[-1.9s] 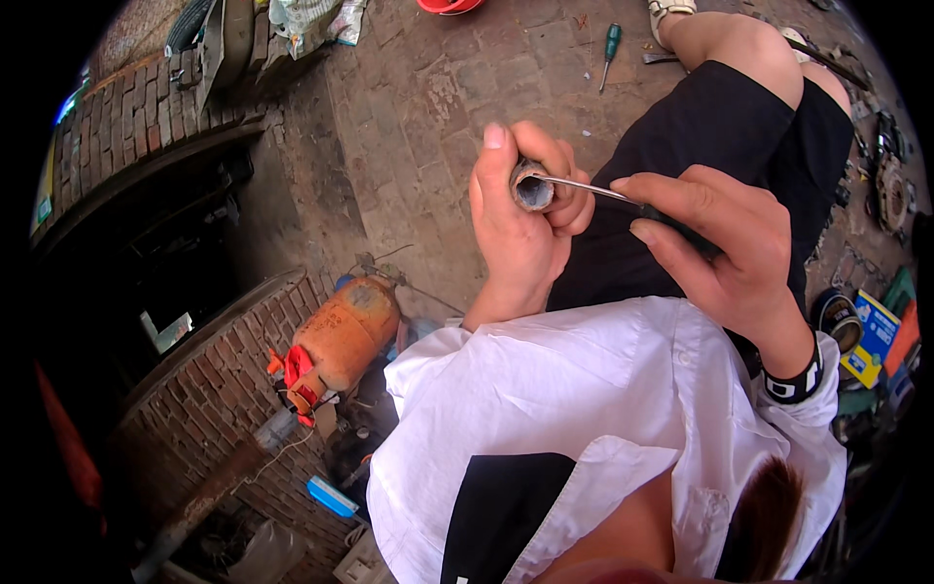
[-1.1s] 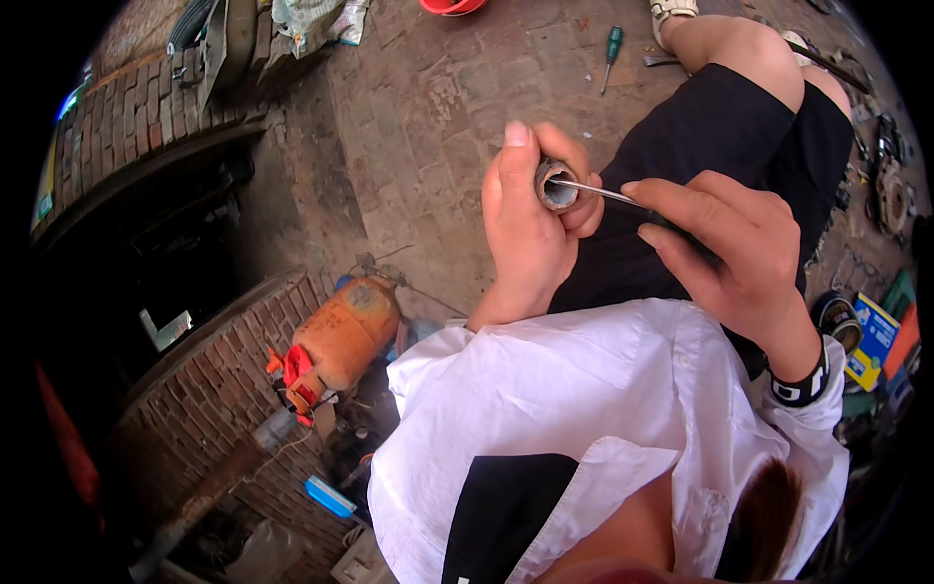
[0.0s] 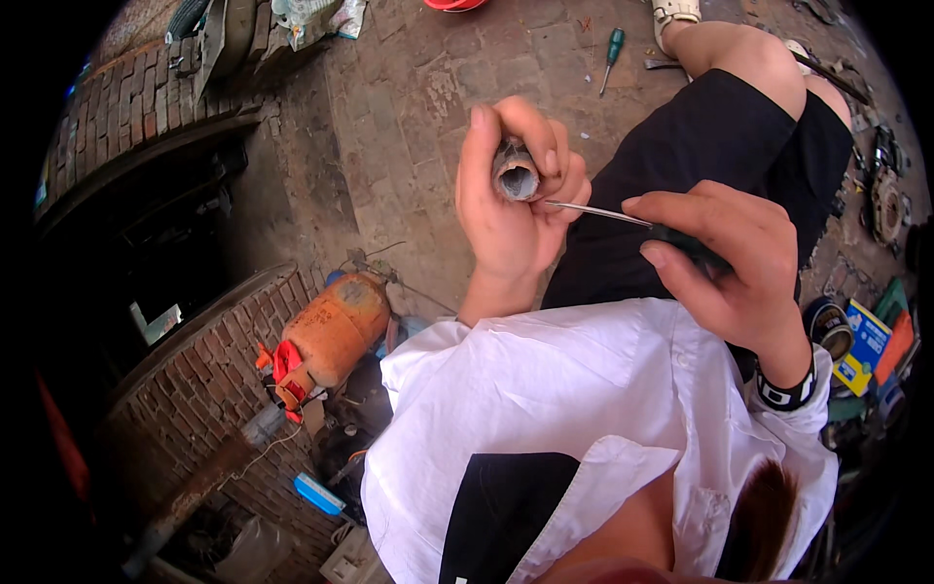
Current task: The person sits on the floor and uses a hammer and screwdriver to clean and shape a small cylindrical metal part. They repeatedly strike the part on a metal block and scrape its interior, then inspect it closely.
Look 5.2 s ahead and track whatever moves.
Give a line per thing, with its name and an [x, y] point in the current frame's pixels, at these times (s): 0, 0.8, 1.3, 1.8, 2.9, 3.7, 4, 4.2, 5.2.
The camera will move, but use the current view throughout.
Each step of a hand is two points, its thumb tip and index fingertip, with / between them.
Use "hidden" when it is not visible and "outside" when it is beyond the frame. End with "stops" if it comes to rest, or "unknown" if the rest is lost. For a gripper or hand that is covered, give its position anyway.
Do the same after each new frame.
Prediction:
small cylindrical metal part: [514, 172] [508, 117] [541, 124] [627, 130] [810, 212] [803, 110] [794, 63] [780, 22] hidden
thin screwdriver with dark green handle: [668, 234] [664, 195] [664, 138] [702, 145] [867, 309] [863, 157] [854, 89] [833, 28] [733, 38]
left hand: [465, 102]/[533, 165] [483, 94]/[521, 108] [484, 90]/[558, 102] [616, 117]/[631, 81] [819, 302]/[861, 273] [852, 162]/[855, 83] [834, 80]/[827, 18] unknown
right hand: [658, 250]/[646, 209] [655, 202]/[642, 165] [640, 148]/[643, 119] [667, 166]/[667, 90] [841, 310]/[876, 249] [854, 160]/[837, 102] [835, 85]/[831, 45] [816, 27]/[810, 1] [725, 32]/[728, 34]

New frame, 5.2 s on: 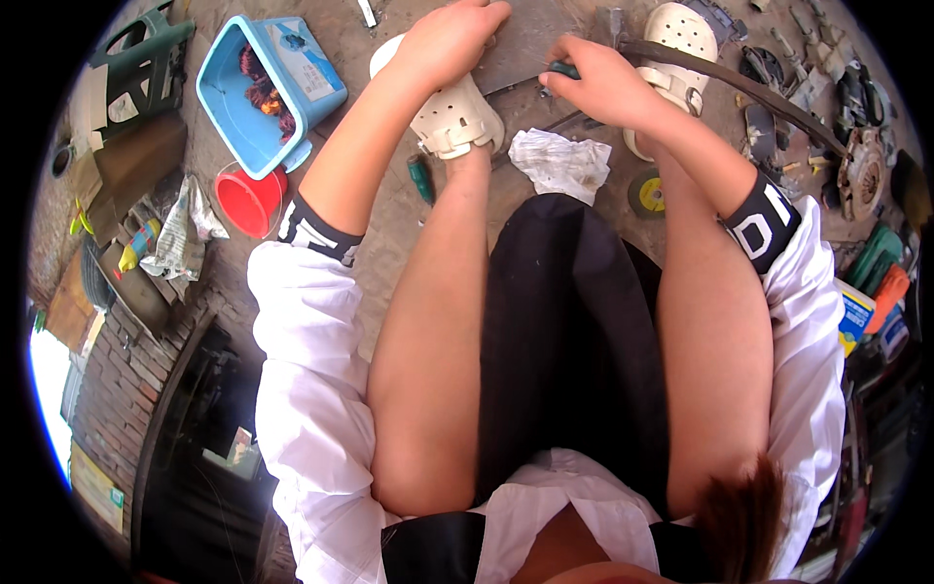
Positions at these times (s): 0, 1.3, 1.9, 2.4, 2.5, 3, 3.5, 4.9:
small cylindrical metal part: hidden [499, 35] [492, 37] [494, 43] [489, 47] [487, 48] [494, 47] [476, 59]
thin screwdriver with dark green handle: [563, 72] [579, 90] hidden hidden hidden hidden hidden hidden
green screwdriver with metal end cap: [422, 180] [422, 180] [416, 173] [367, 175] [325, 177] [404, 114] [428, 112] [430, 136]
left hand: [486, 37]/[488, 31] [382, 130]/[368, 125] [432, 177]/[412, 176] [377, 164]/[355, 164] [338, 160]/[312, 162] [429, 116]/[396, 92] [457, 112]/[427, 87] [454, 138]/[427, 115]
right hand: [543, 78]/[554, 61] [585, 97]/[571, 81] [496, 49]/[486, 32] [488, 53]/[494, 33] [485, 54]/[490, 34] [490, 53]/[483, 37] [490, 54]/[496, 39] [478, 63]/[472, 49]

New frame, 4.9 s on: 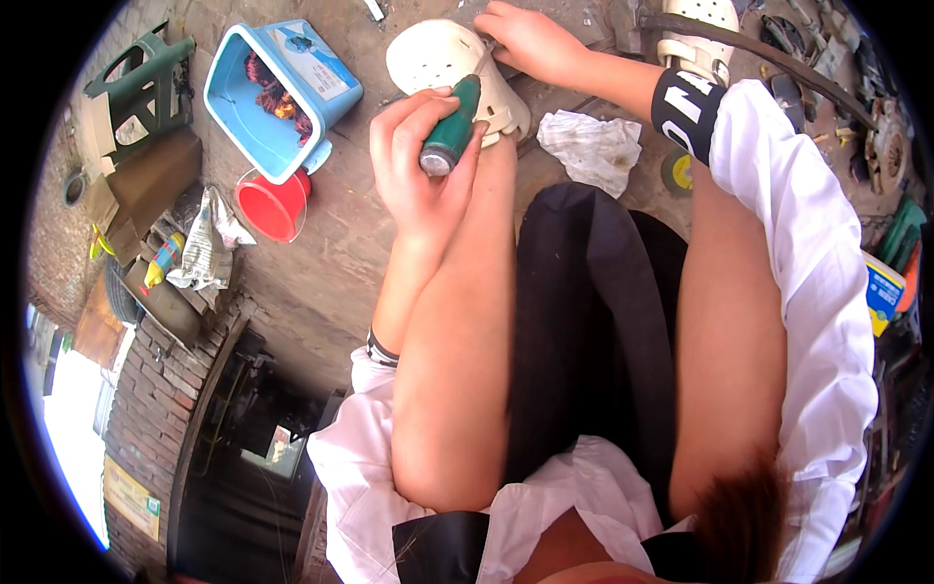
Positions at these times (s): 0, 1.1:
green screwdriver with metal end cap: [454, 124] [441, 5]
left hand: [479, 124]/[448, 102] [438, 25]/outside

